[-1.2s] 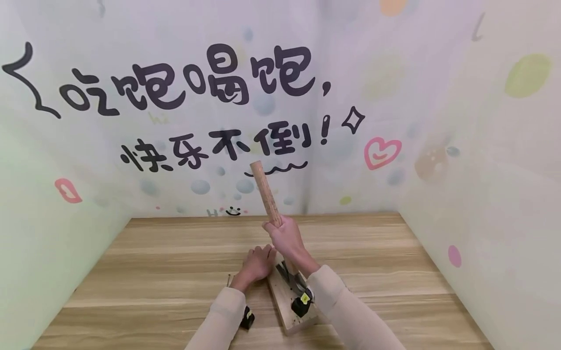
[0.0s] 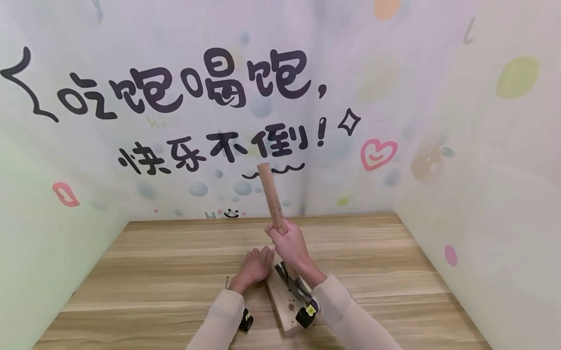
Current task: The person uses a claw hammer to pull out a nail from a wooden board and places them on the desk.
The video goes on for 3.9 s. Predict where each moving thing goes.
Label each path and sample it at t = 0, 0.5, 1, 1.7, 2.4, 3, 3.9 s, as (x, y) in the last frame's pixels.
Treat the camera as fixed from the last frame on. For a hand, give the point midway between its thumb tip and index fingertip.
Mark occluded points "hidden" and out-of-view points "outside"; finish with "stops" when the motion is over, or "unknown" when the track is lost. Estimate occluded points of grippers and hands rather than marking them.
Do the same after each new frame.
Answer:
claw hammer with wooden handle: (286, 244) (296, 245) (301, 245) (308, 240) (311, 240) (308, 242) (301, 249)
thin metal nail: hidden hidden hidden hidden (288, 268) (282, 270) (276, 273)
left hand: (271, 252) (272, 251) (272, 251) (263, 251) (275, 263) (286, 277) (278, 274)
right hand: (269, 232) (281, 234) (285, 234) (294, 227) (296, 229) (293, 232) (285, 239)

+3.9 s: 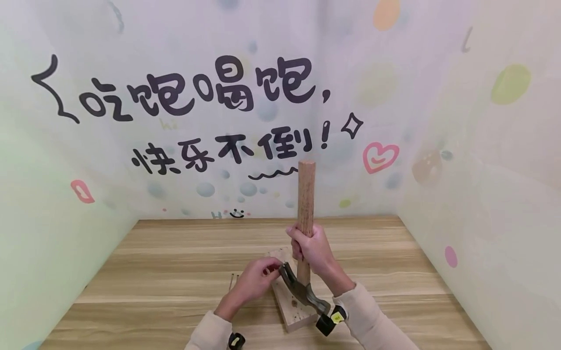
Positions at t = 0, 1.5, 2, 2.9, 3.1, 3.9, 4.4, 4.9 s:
thin metal nail: (280, 269) (223, 277) (225, 281) (225, 282) (225, 282) hidden hidden (224, 282)
left hand: (282, 270) (226, 275) (225, 277) (225, 279) (225, 279) (225, 274) (251, 259) (272, 249)
right hand: (290, 235) (288, 242) (288, 243) (291, 242) (289, 244) stops

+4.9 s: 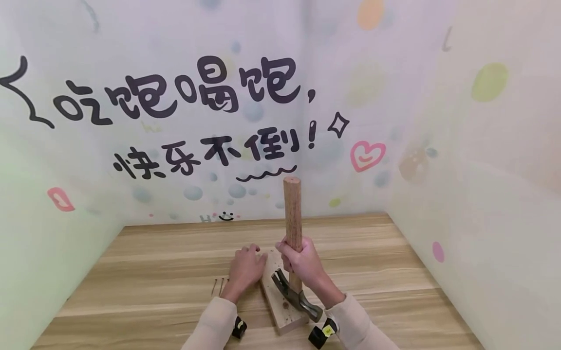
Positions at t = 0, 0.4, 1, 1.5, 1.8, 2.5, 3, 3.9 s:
claw hammer with wooden handle: (295, 257) (297, 256) (330, 257) (337, 265) (338, 268) (336, 269) (332, 272) (330, 277)
right hand: (279, 250) (282, 248) (319, 239) (326, 246) (327, 249) (323, 248) (320, 249) (325, 258)

